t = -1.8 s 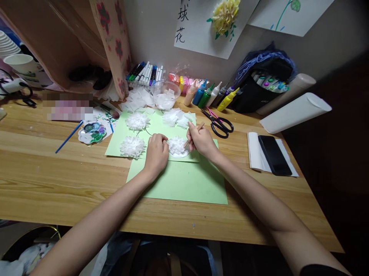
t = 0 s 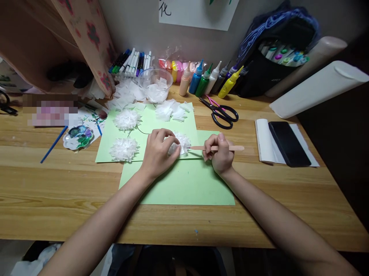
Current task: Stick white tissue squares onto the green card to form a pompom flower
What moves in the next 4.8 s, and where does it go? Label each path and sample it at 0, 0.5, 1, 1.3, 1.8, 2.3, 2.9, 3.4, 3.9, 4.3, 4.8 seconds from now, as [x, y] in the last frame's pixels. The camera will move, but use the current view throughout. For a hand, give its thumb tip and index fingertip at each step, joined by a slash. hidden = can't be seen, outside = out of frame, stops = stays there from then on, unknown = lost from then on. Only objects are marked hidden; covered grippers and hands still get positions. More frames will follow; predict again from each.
flat wooden craft stick: [217, 148] [219, 147] [203, 151] [200, 146] [198, 133] [207, 147] [194, 123] [201, 116] [195, 133] [200, 156] [191, 157]
white tissue square: hidden hidden hidden hidden hidden hidden [179, 114] [179, 115] [174, 141] [173, 150] [174, 152]
left hand: [177, 146]/[179, 145] [177, 144]/[179, 146] [177, 143]/[177, 145] [177, 144]/[177, 144] [180, 144]/[176, 141] [177, 143]/[175, 142] [161, 136]/[165, 136] [162, 136]/[165, 135] [168, 143]/[168, 146] [169, 146]/[168, 148] [168, 146]/[168, 148]
right hand: [220, 132]/[208, 152] [223, 131]/[209, 151] [199, 140]/[193, 157] [197, 132]/[191, 151] [190, 116]/[190, 137] [198, 141]/[199, 156] [184, 120]/[185, 120] [185, 118]/[193, 117] [188, 132]/[181, 134] [199, 150]/[191, 165] [188, 153]/[182, 165]

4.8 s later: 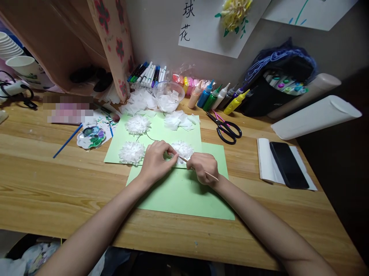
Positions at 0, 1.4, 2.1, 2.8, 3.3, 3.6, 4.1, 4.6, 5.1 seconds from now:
flat wooden craft stick: [198, 168] [203, 138] [182, 124] [218, 165] [206, 170] [205, 167] [200, 151] [208, 158] [204, 155]
white tissue square: hidden hidden [170, 125] [178, 160] [178, 158] [181, 158] hidden hidden hidden
left hand: [176, 155]/[175, 156] [163, 147]/[166, 141] [163, 147]/[165, 138] [185, 160]/[184, 161] [183, 156]/[183, 156] [175, 149]/[174, 147] [171, 148]/[171, 147] stops
right hand: [196, 163]/[189, 174] [200, 132]/[196, 141] [178, 126]/[178, 127] [207, 157]/[202, 161] [205, 164]/[198, 173] [203, 161]/[197, 171] [195, 138]/[192, 156] [206, 143]/[196, 161] [201, 142]/[194, 158]

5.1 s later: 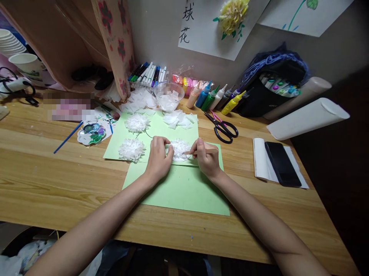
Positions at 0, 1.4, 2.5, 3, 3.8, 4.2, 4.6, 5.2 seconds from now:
flat wooden craft stick: [201, 152] [204, 160] [208, 145] [205, 120] [211, 152] [210, 153] [214, 155] [224, 166]
white tissue square: hidden hidden [192, 118] [192, 116] [195, 158] [194, 157] [195, 160] [193, 156]
left hand: [170, 146]/[169, 145] [169, 145]/[169, 144] [169, 146]/[169, 145] [169, 145]/[169, 144] [188, 161]/[186, 164] [186, 159]/[184, 161] [187, 158]/[186, 158] [185, 153]/[183, 155]
right hand: [198, 139]/[191, 156] [201, 154]/[199, 167] [206, 130]/[199, 150] [197, 120]/[195, 121] [199, 158]/[205, 157] [197, 157]/[204, 157] [201, 159]/[204, 157] [228, 156]/[208, 164]

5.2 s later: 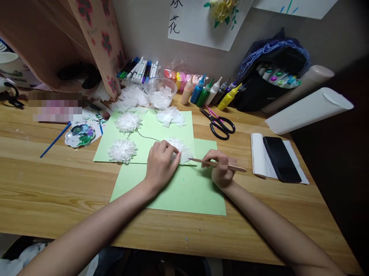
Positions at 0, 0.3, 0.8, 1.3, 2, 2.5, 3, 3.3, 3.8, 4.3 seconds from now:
flat wooden craft stick: [217, 165] [204, 163] [202, 156] [208, 154] [200, 149] [202, 157] [201, 161] [199, 162] [198, 142] [211, 150]
left hand: [178, 152]/[177, 154] [177, 150]/[176, 150] [158, 142]/[161, 142] [158, 142]/[162, 143] [175, 151]/[176, 147] [179, 153]/[181, 151] [178, 152]/[179, 151] [179, 152]/[179, 150] [163, 141]/[165, 139] [162, 141]/[164, 140]
right hand: [221, 155]/[202, 164] [199, 157]/[192, 163] [194, 148]/[191, 159] [204, 142]/[196, 154] [194, 140]/[190, 151] [196, 148]/[190, 157] [196, 155]/[190, 161] [191, 157]/[190, 164] [191, 131]/[189, 147] [210, 138]/[198, 149]

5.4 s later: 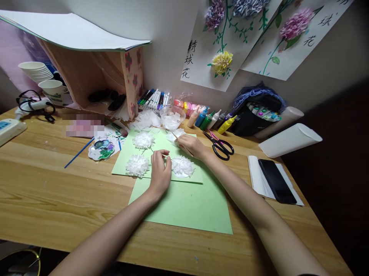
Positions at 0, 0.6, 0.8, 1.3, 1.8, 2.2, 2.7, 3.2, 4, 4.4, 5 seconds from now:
flat wooden craft stick: [182, 143] [193, 150] [193, 150] [192, 152] [205, 168] [193, 185] [193, 181] [189, 183] [191, 173] [190, 170] [210, 154]
white tissue square: [172, 137] [178, 152] [176, 154] [169, 150] [175, 185] [175, 180] [177, 174] [176, 173] [177, 172] hidden hidden
left hand: [167, 157]/[169, 155] [175, 155]/[175, 149] [173, 154]/[174, 155] [167, 149]/[167, 150] [173, 179]/[173, 182] [172, 176]/[171, 178] [173, 170]/[174, 173] [172, 168]/[173, 170] [172, 168]/[173, 170] [173, 168]/[173, 170] [172, 163]/[171, 169]
right hand: [181, 144]/[180, 149] [182, 153]/[188, 153] [182, 154]/[188, 154] [186, 154]/[188, 155] [204, 160]/[193, 167] [188, 181]/[185, 187] [187, 177]/[184, 183] [183, 181]/[184, 186] [184, 164]/[184, 178] [183, 160]/[183, 175] [200, 146]/[198, 156]

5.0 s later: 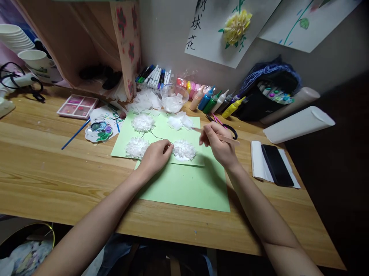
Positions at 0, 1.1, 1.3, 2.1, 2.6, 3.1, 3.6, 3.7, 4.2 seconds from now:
flat wooden craft stick: [215, 135] [201, 142] [207, 146] [201, 167] [193, 163] [193, 154] [196, 157] [196, 157] [193, 144]
white tissue square: hidden [183, 149] [178, 162] [180, 159] [179, 157] stops
left hand: [173, 145]/[172, 152] [180, 150]/[177, 152] [179, 162]/[176, 163] [176, 156]/[177, 157] [177, 154]/[177, 155] [176, 151]/[174, 154] stops
right hand: [204, 126]/[201, 138] [192, 140]/[191, 141] [214, 139]/[195, 149] [199, 162]/[193, 172] [189, 158]/[187, 168] [189, 144]/[186, 159] [193, 149]/[188, 164] [192, 148]/[188, 163] [188, 134]/[185, 152]

